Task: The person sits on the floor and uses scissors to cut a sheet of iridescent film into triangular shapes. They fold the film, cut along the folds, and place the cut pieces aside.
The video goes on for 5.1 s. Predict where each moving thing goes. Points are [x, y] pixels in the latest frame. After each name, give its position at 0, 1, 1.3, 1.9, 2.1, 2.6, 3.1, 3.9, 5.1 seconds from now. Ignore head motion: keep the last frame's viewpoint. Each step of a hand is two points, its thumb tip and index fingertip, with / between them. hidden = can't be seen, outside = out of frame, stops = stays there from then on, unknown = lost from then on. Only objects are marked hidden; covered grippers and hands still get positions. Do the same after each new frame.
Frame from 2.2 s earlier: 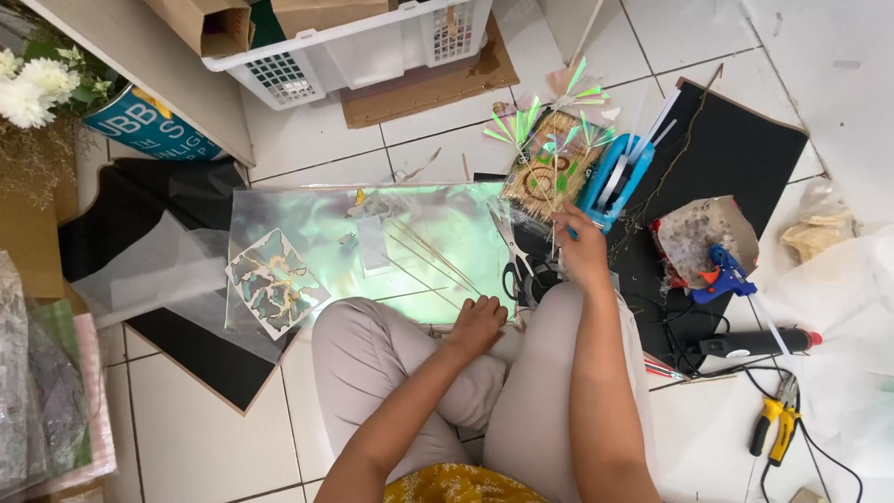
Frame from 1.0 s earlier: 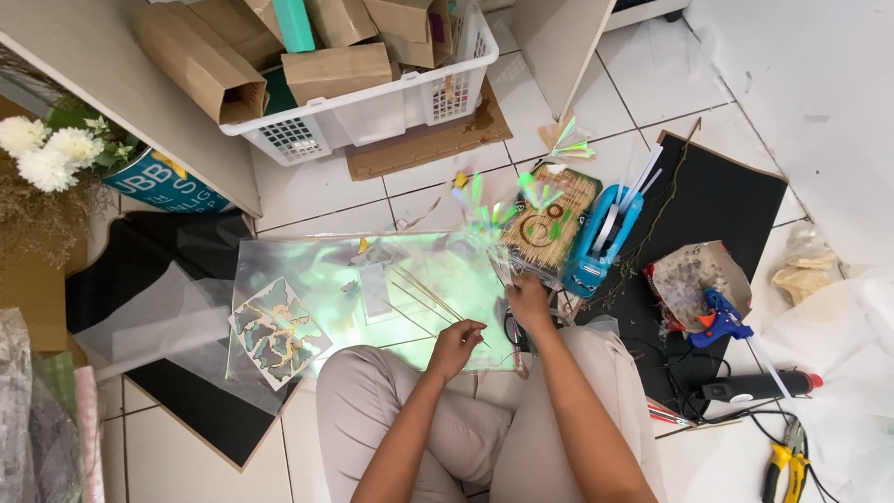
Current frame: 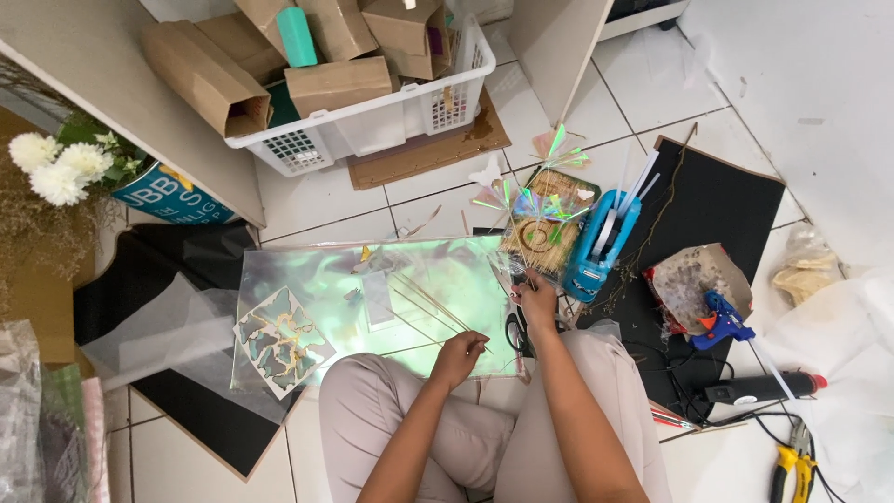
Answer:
bunch of wooden skewers with butterfly tips: [430, 305] [421, 297] [427, 298] [433, 294] [435, 290] [440, 293] [438, 291] [449, 281] [444, 287]
left hand: [481, 343]/[487, 340] [452, 329]/[443, 313] [457, 330]/[455, 318] [460, 330]/[453, 314] [465, 331]/[462, 316] [464, 335]/[459, 319] [463, 336]/[458, 319] [475, 359]/[465, 333] [466, 343]/[470, 339]
right hand: [524, 285]/[531, 270] [464, 324]/[466, 316] [468, 318]/[471, 320] [480, 306]/[479, 302] [472, 314]/[477, 303] [481, 314]/[485, 310] [469, 319]/[471, 314] [481, 308]/[480, 309] [478, 314]/[473, 316]

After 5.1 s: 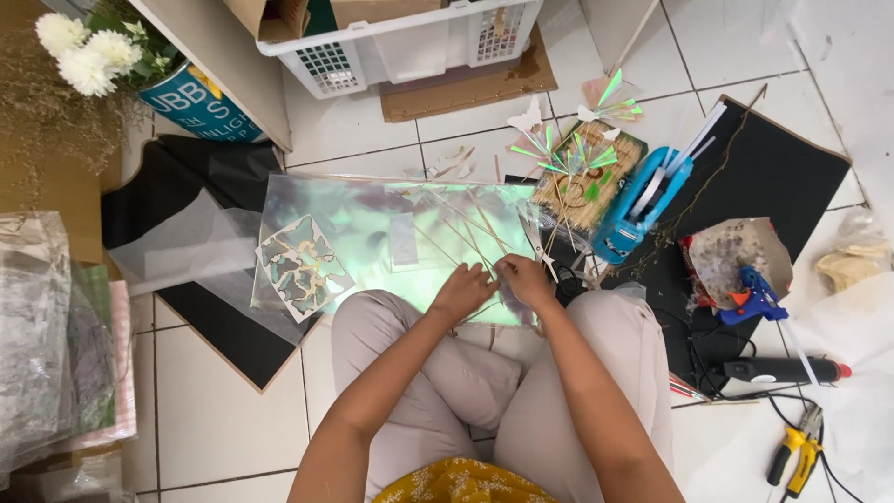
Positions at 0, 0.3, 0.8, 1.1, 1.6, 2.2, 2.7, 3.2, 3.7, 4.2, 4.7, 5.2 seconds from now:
bunch of wooden skewers with butterfly tips: [468, 235] [470, 237] [481, 237] [475, 229] [483, 229] [482, 229] [486, 230] [504, 228] [478, 233] [431, 238] [444, 236] [448, 233]
left hand: [484, 293]/[489, 290] [503, 309]/[507, 310] [459, 279]/[458, 260] [470, 306]/[469, 259] [465, 308]/[451, 252] [454, 296]/[432, 252] [442, 283]/[419, 256] [453, 283]/[433, 251] [468, 250]/[473, 243] [435, 242]/[445, 245] [457, 249]/[466, 253] [461, 253]/[471, 257]
right hand: [501, 265]/[494, 267] [479, 271]/[468, 277] [517, 262]/[511, 255] [486, 274]/[501, 238] [499, 258]/[508, 257] [506, 261]/[507, 254] [505, 265]/[512, 263] [500, 254]/[513, 254] [486, 254]/[476, 261] [476, 263]/[468, 280] [494, 265]/[469, 273] [488, 257]/[473, 266]

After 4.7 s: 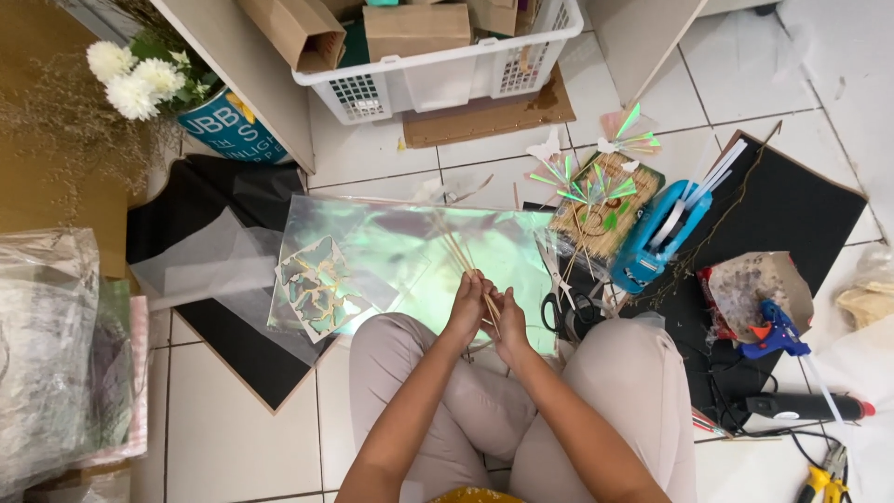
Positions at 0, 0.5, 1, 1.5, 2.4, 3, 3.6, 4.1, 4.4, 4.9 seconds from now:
bunch of wooden skewers with butterfly tips: [462, 260] [466, 257] [494, 253] [522, 246] [534, 245] [541, 234] [540, 236] [536, 240] [544, 267] [544, 267]
iridescent film sheet: [416, 271] [416, 271] [416, 271] [416, 267] [398, 263] [382, 268] [368, 257] stops
clear plastic sleeve: [400, 270] [400, 270] [400, 270] [400, 266] [383, 261] [367, 265] [354, 255] stops
gold butterfly cutout sheet: [320, 288] [320, 288] [320, 288] [320, 288] [298, 267] [285, 280] [271, 278] stops
left hand: [474, 274]/[483, 277] [478, 277]/[488, 282] [508, 303]/[503, 280] [494, 333]/[493, 280] [444, 311]/[431, 268] [499, 301]/[489, 273] [464, 289]/[466, 262] [407, 264]/[411, 241] [417, 260]/[430, 241] [457, 295]/[469, 270]
right hand: [511, 290]/[485, 297] [505, 282]/[490, 290] [509, 273]/[500, 281] [531, 267]/[522, 276] [545, 266]/[533, 273] [556, 261]/[547, 260] [550, 262]/[546, 268] [548, 274]/[549, 261] [507, 262]/[510, 246] [480, 292]/[491, 272]

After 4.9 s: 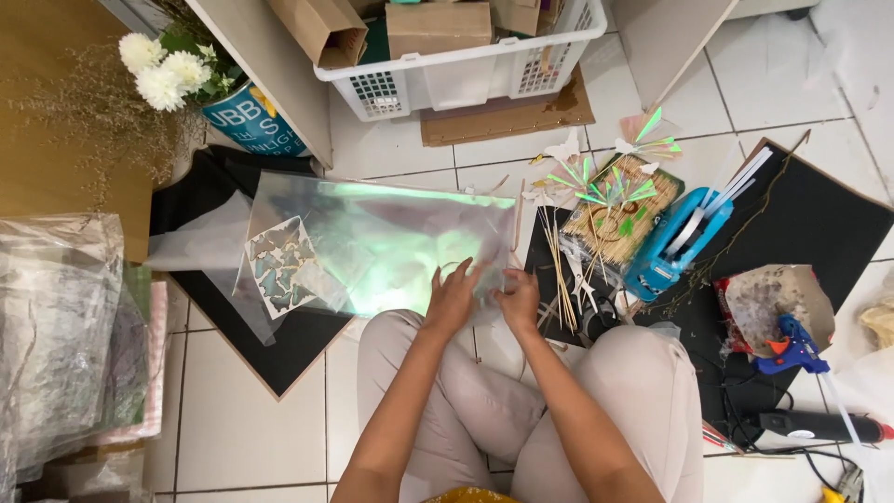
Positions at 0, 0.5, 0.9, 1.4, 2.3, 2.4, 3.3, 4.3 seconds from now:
left hand: [470, 293]/[483, 269] [488, 288]/[477, 275] [484, 283]/[481, 287] [482, 280]/[475, 282] [478, 281]/[482, 277] [479, 286]/[482, 278] [472, 296]/[487, 264] [479, 258]/[486, 242]
right hand: [492, 291]/[504, 272] [490, 294]/[491, 279] [486, 308]/[490, 278] [485, 290]/[485, 272] [489, 277]/[478, 281] [493, 276]/[487, 278] [502, 278]/[492, 276] [497, 268]/[499, 265]

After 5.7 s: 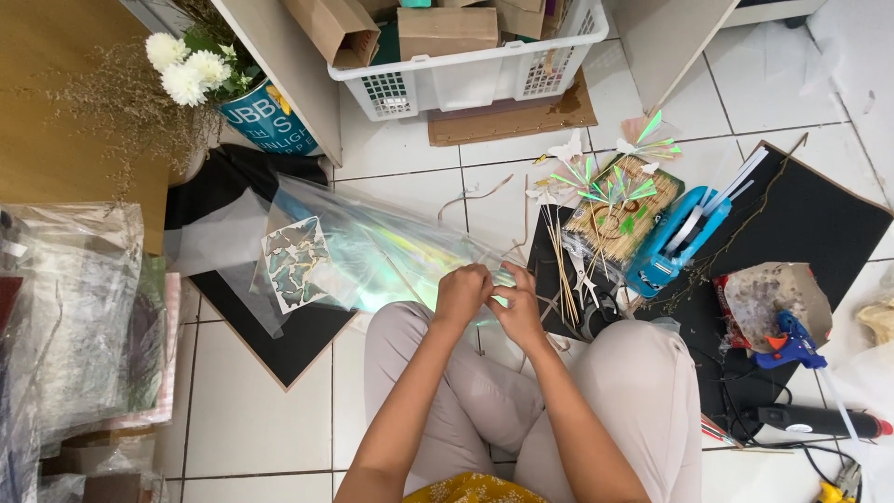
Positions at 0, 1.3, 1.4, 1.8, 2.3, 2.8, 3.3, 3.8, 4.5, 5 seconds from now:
iridescent film sheet: [391, 256] [391, 255] [393, 255] [394, 256] [395, 256] [394, 258] [402, 258] [411, 258] [419, 257] [424, 256]
left hand: [490, 284]/[484, 284] [471, 275]/[478, 274] [470, 270]/[475, 271] [470, 249]/[472, 252] [490, 261]/[487, 256] [492, 259]/[491, 257] [488, 285]/[487, 236] [492, 302]/[501, 250] [477, 321]/[460, 254] [471, 312]/[440, 252]
right hand: [486, 297]/[485, 294] [485, 278]/[499, 266] [486, 286]/[493, 271] [488, 302]/[503, 274] [497, 280]/[498, 267] [494, 285]/[492, 282] [520, 263]/[517, 265] [515, 272]/[540, 255] [525, 266]/[523, 275] [527, 260]/[527, 269]

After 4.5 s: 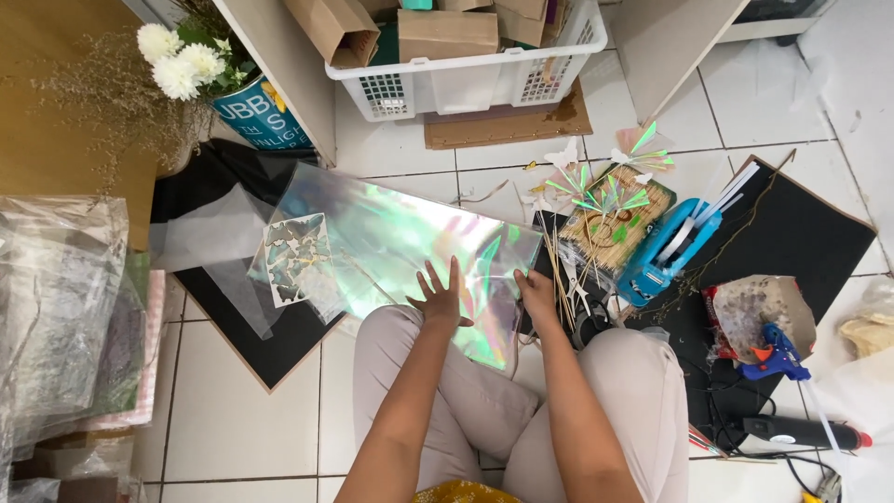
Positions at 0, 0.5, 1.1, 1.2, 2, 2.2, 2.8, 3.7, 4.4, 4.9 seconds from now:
iridescent film sheet: [412, 261] [417, 261] [437, 263] [435, 264] [462, 282] [477, 289] [482, 295] [469, 291] [469, 293] [518, 297]
clear plastic sleeve: [384, 258] [385, 258] [383, 260] [381, 259] [356, 256] [350, 254] [329, 241] [334, 240] [317, 247] [326, 267]
gold butterfly cutout sheet: [299, 260] [299, 260] [299, 260] [299, 260] [299, 260] [299, 260] [299, 260] [299, 260] [296, 272] [307, 308]
left hand: [469, 327]/[454, 260] [463, 318]/[434, 257] [465, 312]/[437, 256] [456, 290]/[439, 261] [444, 304]/[405, 248] [445, 305]/[402, 250] [424, 293]/[396, 248] [482, 272]/[476, 263] [476, 256]/[465, 259] [471, 252]/[458, 260]
right hand: [518, 273]/[516, 282] [521, 268]/[521, 277] [531, 272]/[536, 266] [518, 281]/[525, 272] [580, 291]/[575, 285] [607, 305]/[590, 286] [632, 331]/[602, 306] [513, 300]/[529, 280] [521, 295]/[516, 293] [577, 297]/[559, 289]

